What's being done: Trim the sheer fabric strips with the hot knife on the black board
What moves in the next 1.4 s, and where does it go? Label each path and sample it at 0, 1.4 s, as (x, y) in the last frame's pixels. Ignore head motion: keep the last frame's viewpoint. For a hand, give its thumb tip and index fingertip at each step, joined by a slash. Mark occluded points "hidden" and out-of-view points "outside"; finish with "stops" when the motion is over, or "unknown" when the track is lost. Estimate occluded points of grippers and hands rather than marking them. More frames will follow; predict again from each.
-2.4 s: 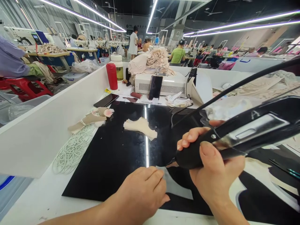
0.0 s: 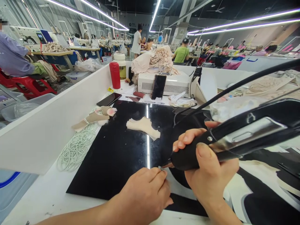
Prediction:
black electric hot knife: (237, 136) outside
left hand: (175, 198)/(166, 184) (170, 194)/(168, 183)
right hand: (195, 138)/(210, 125) (279, 187)/(288, 163)

